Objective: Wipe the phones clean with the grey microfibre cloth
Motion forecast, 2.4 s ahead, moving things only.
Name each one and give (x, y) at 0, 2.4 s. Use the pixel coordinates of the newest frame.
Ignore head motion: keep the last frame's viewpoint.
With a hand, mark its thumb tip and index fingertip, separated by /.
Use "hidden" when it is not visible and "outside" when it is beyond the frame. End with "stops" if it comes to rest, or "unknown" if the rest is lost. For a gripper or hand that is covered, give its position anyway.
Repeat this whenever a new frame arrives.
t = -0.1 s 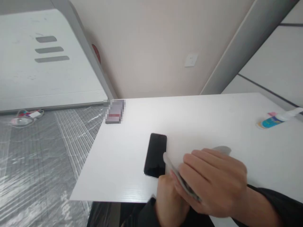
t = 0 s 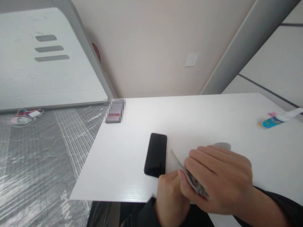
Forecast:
grey microfibre cloth: (193, 181) (210, 157)
right hand: (179, 166)/(188, 179) (183, 172)/(171, 169)

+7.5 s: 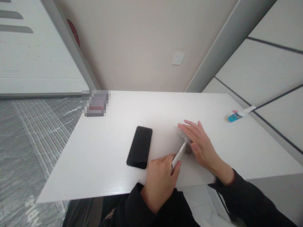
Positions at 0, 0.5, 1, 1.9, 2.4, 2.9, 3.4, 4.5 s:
white smartphone with black screen: (180, 153) (181, 154) (178, 159) (179, 162) (180, 163) (193, 139) (173, 160) (178, 158)
grey microfibre cloth: (187, 139) (188, 133) (186, 131) (192, 136) (196, 139) (183, 163) hidden hidden
left hand: (176, 162)/(176, 166) (180, 163)/(175, 174) (184, 167)/(179, 168) (183, 175)/(178, 166) (179, 179)/(178, 168) (178, 181)/(177, 173) (168, 180)/(165, 168) (169, 177)/(170, 161)
right hand: (189, 147)/(177, 127) (188, 150)/(177, 127) (180, 165)/(170, 134) (182, 185)/(172, 143) (191, 186)/(180, 149) (191, 192)/(173, 151) unknown

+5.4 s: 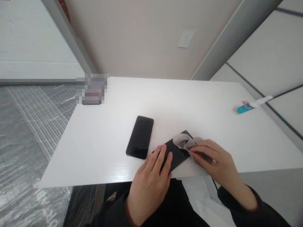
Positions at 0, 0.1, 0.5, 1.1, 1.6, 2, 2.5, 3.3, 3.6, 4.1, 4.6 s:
white smartphone with black screen: (173, 153) (174, 155) (174, 152) (159, 160) (192, 142) (186, 143) (165, 157) (170, 158) (167, 156) (135, 143) (134, 136)
pink smartphone with black screen: (140, 137) (140, 137) (140, 137) (140, 137) (140, 137) (140, 137) (140, 137) (143, 137) (138, 135) (110, 153) (161, 155)
grey microfibre cloth: (188, 143) (195, 148) (228, 142) (179, 149) (175, 153) (171, 156) (183, 142) (192, 144) (188, 142) (151, 129) (186, 106)
left hand: (170, 171)/(172, 154) (170, 171)/(172, 154) (163, 177)/(169, 169) (164, 167)/(157, 146) (164, 167)/(156, 144) (162, 165)/(155, 145) (170, 170)/(153, 144) (155, 157)/(139, 131) (137, 149)/(127, 122) (107, 171)/(85, 139) (150, 177)/(156, 141)
right hand: (192, 151)/(191, 153) (201, 146)/(201, 148) (250, 144)/(241, 151) (175, 163)/(166, 145) (170, 194)/(165, 144) (172, 214)/(162, 154) (176, 185)/(169, 143) (194, 159)/(183, 154) (192, 154)/(181, 150) (158, 133)/(145, 135) (195, 104)/(186, 100)

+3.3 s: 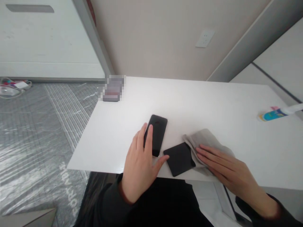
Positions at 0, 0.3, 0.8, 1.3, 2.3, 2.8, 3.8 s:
white smartphone with black screen: (182, 158) (179, 156) (148, 140) (147, 133) stops
pink smartphone with black screen: (156, 134) (152, 132) (124, 146) (174, 155) (190, 156) (192, 156) (193, 157)
grey microfibre cloth: (206, 148) (202, 145) (165, 128) (201, 107) (205, 106) stops
clear phone case: hidden hidden hidden (174, 155) (189, 156) (192, 157) (192, 158)
left hand: (167, 156)/(153, 128) (149, 145)/(143, 119) (121, 163)/(106, 130) (161, 174)/(169, 140) (179, 165)/(183, 136) (180, 165)/(184, 138) (185, 168)/(185, 143)
right hand: (208, 163)/(198, 156) (206, 157)/(195, 152) (172, 133)/(158, 132) (214, 105)/(204, 101) (199, 137)/(189, 138) (200, 137)/(189, 138) (201, 142)/(191, 147)

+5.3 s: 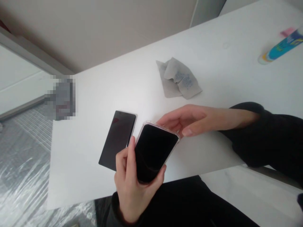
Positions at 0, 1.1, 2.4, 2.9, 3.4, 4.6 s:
clear phone case: (155, 153) (154, 151) (156, 151) (153, 151) (153, 151) (162, 130)
left hand: (155, 160)/(131, 135) (152, 157)/(130, 136) (153, 160)/(134, 136) (153, 163)/(130, 136) (153, 163)/(129, 136) (162, 162)/(136, 135)
right hand: (177, 140)/(151, 133) (171, 139)/(147, 131) (175, 140)/(153, 142) (175, 140)/(155, 137) (176, 138)/(152, 136) (177, 147)/(159, 139)

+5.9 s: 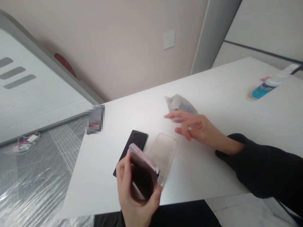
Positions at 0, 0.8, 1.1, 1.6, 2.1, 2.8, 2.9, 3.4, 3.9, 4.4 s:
pink smartphone with black screen: (143, 173) (165, 164) (160, 170) (156, 174) (148, 185) (162, 161) (162, 161) (151, 195) (147, 189) (143, 184)
grey microfibre cloth: (180, 106) (180, 110) (178, 112) (189, 108) (145, 179) (145, 169) (144, 170) (149, 167) (150, 172) (153, 170)
left hand: (153, 176)/(129, 150) (170, 178)/(156, 151) (162, 187)/(149, 162) (162, 186)/(140, 162) (157, 186)/(135, 163) (156, 185)/(137, 163) (156, 186)/(136, 163) (165, 188)/(142, 163) (146, 202)/(144, 184) (154, 217)/(162, 211)
right hand: (173, 130)/(190, 142) (187, 98)/(187, 103) (180, 108)/(183, 106) (198, 89)/(197, 96) (162, 181)/(164, 185) (162, 206)/(139, 182) (160, 219)/(141, 180) outside/(147, 169) outside/(149, 172) (164, 186)/(151, 173)

